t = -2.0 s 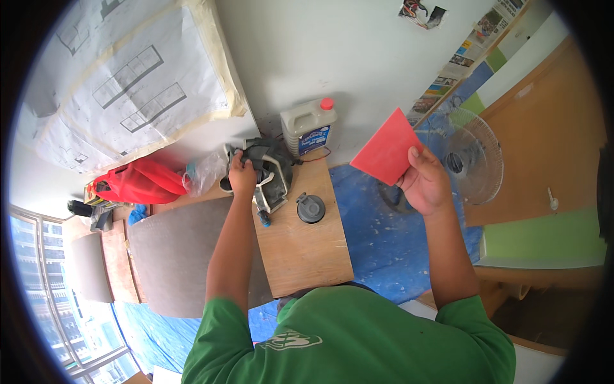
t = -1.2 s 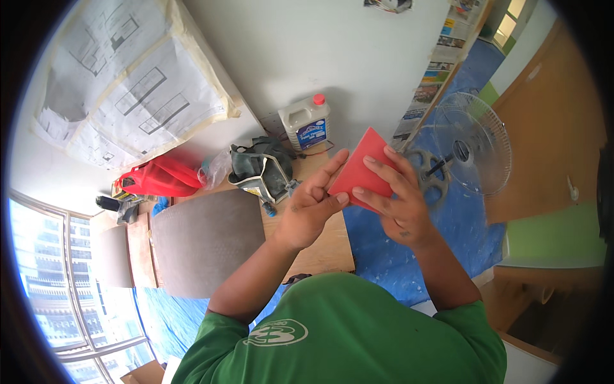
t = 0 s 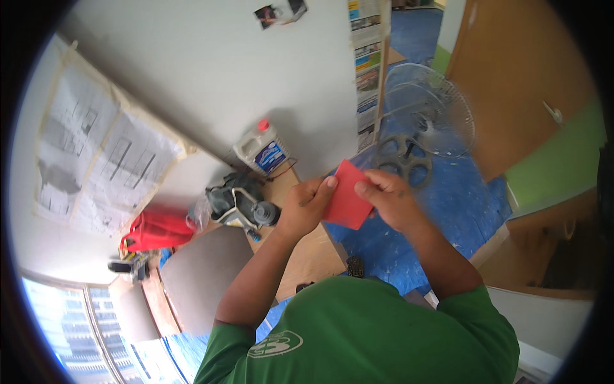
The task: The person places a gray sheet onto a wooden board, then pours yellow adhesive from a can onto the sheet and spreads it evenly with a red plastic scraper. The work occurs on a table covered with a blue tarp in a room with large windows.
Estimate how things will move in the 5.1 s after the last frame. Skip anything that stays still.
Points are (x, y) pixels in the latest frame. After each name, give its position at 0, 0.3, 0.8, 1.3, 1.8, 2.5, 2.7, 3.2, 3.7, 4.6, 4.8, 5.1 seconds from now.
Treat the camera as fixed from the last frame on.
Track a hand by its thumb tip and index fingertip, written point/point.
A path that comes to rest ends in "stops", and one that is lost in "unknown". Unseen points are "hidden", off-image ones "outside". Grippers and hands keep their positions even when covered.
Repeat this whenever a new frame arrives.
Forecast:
red plastic scraper: (348, 196) (347, 221) (349, 221) (385, 166) (349, 203) (317, 216) (308, 226) (285, 283) (223, 294) (193, 357) (190, 357) (182, 347)
left hand: (332, 180)/(328, 203) (338, 177)/(347, 187) (339, 178)/(354, 178) (355, 197)/(368, 196) (330, 179)/(363, 172) (305, 207)/(314, 201) (298, 219)/(302, 210) (270, 277)/(274, 274) (239, 330)/(248, 330) outside outside outside
right hand: (354, 188)/(349, 192) (347, 200)/(344, 207) (352, 196)/(340, 199) (412, 157)/(396, 155) (351, 216)/(343, 180) (352, 191)/(354, 188) (335, 233)/(327, 232) (292, 278)/(307, 277) (221, 286)/(234, 293) (193, 354)/(195, 353) (187, 351)/(187, 351) (178, 341)/(178, 342)

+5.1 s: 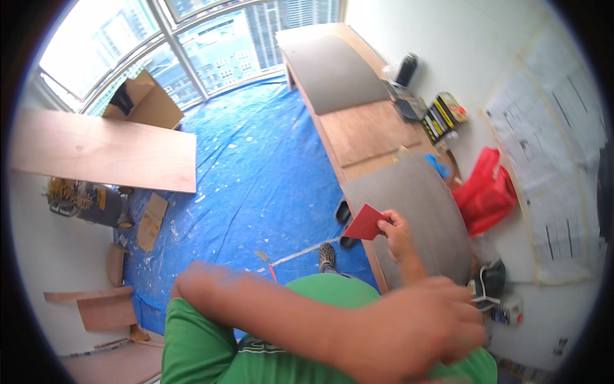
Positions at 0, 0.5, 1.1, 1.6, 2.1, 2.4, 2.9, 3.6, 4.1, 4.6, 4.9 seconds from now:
red plastic scraper: (366, 224) (348, 171) (366, 143) (454, 135) (463, 125) (463, 126) (459, 104) (407, 105) (412, 111) (415, 113) (429, 107)
black and yellow adhesive can: (442, 117) (442, 117) (442, 117) (442, 117) (441, 120) (440, 120) (428, 109) (379, 105) (387, 104) (384, 108) (386, 109)
small red can cap: (461, 112) (461, 112) (461, 112) (461, 112) hidden hidden hidden hidden (401, 98) stops
left hand: (443, 367)/(437, 346) (363, 181)/(368, 176) (255, 136)/(254, 142) (232, 137)/(227, 141) (239, 133)/(235, 137) (242, 135)/(239, 138) (242, 136)/(239, 138) (342, 79)/(339, 80) (367, 97)/(382, 85) (367, 106)/(386, 92) (366, 106)/(386, 92)
right hand: (376, 220)/(373, 217) (356, 171)/(352, 165) (374, 130)/(376, 130) (443, 119)/(449, 119) (438, 119)/(454, 109) (440, 123)/(454, 112) (429, 107)/(442, 99) (374, 108)/(389, 97) (400, 102)/(411, 110) (397, 114)/(398, 111) (400, 115)/(398, 108)

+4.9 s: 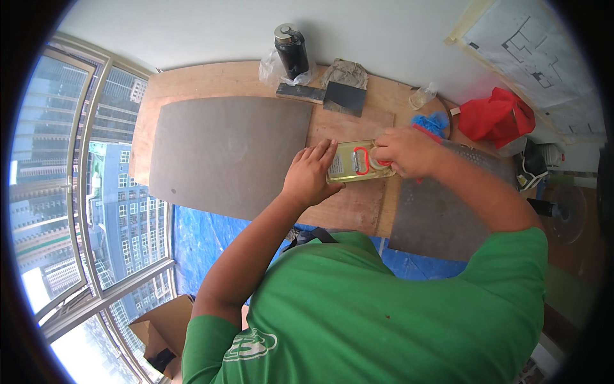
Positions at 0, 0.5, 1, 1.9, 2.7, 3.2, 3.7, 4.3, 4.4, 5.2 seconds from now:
red plastic scraper: (428, 134) (419, 146) (395, 169) (360, 201) stops
black and yellow adhesive can: (359, 161) (360, 163) (358, 175) (357, 159) (352, 168) (352, 168) (352, 168) (352, 168) (352, 168) (357, 163)
small red can cap: (383, 159) (406, 116) (382, 142) hidden (379, 141) stops
left hand: (338, 186)/(334, 141) (339, 189)/(333, 143) (340, 202)/(334, 158) (351, 194)/(330, 148) (209, 155)/(202, 135) unknown
right hand: (393, 164)/(381, 159) (400, 124)/(401, 118) (380, 146)/(378, 131) (362, 203)/(362, 196) (266, 180)/(278, 160) (251, 148)/(259, 131) (253, 118)/(271, 105) (143, 145)/(144, 133) (147, 141)/(150, 133) (342, 158)/(367, 187)

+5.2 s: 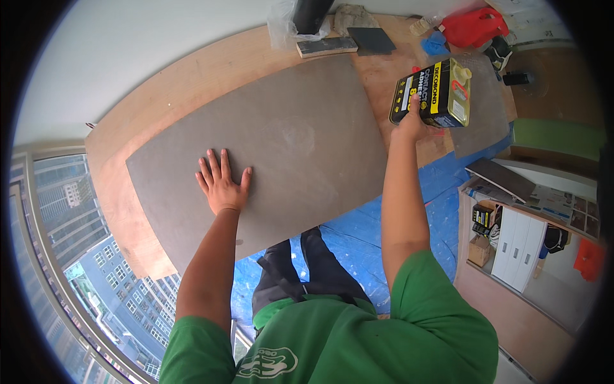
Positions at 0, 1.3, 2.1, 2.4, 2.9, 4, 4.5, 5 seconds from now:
black and yellow adhesive can: (432, 95) (383, 114) (381, 107) (381, 108) (379, 109) (382, 109) (387, 108) (389, 113)
right hand: (413, 96)/(437, 114) (407, 127)/(373, 54) (397, 115)/(357, 52) (398, 115)/(356, 53) (394, 116)/(365, 61) (397, 114)/(367, 61) (414, 110)/(365, 50) (437, 113)/(366, 56)

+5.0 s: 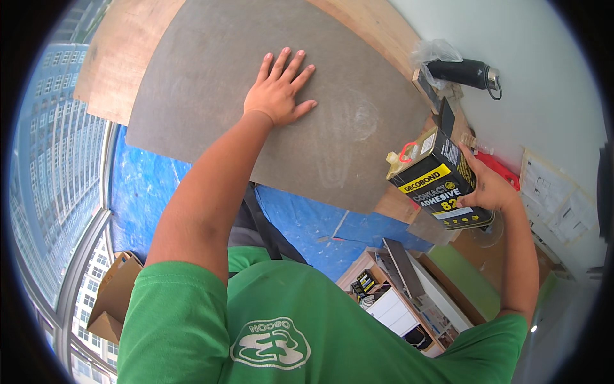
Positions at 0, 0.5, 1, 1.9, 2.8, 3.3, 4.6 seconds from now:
black and yellow adhesive can: (439, 180) (443, 175) (446, 179) (478, 201) (433, 190) (436, 190) (509, 181)
right hand: (462, 207)/(461, 141) (468, 207)/(470, 143) (466, 200)/(469, 138) (493, 183)/(484, 161) (463, 167)/(448, 170) (461, 162)/(435, 168) (521, 216)/(526, 168)

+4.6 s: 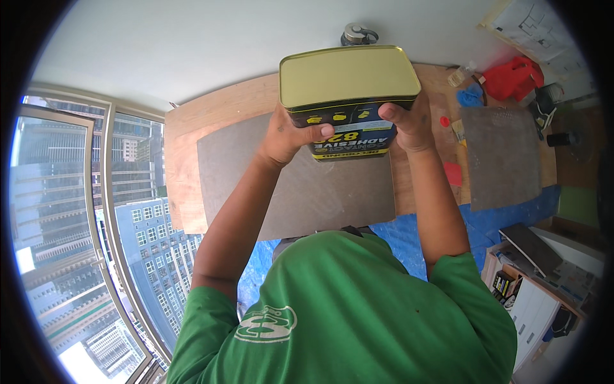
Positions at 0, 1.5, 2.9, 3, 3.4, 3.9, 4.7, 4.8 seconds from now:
black and yellow adhesive can: (349, 104) (373, 88) (417, 79) (433, 73) (447, 68) (433, 64) (385, 124) (385, 135)
left hand: (333, 132)/(323, 89) (263, 73)/(318, 54) (245, 34)/(329, 28) (245, 18)/(336, 15) outside outside/(347, 1) (321, 91)/(349, 96) (336, 105)/(352, 107)
right hand: (380, 109)/(381, 62) (468, 86)/(444, 61) (518, 93)/(504, 59) (539, 93)/(524, 56) (557, 92)/(539, 52) (541, 83)/(520, 46) (430, 117)/(418, 107) (426, 129)/(416, 118)

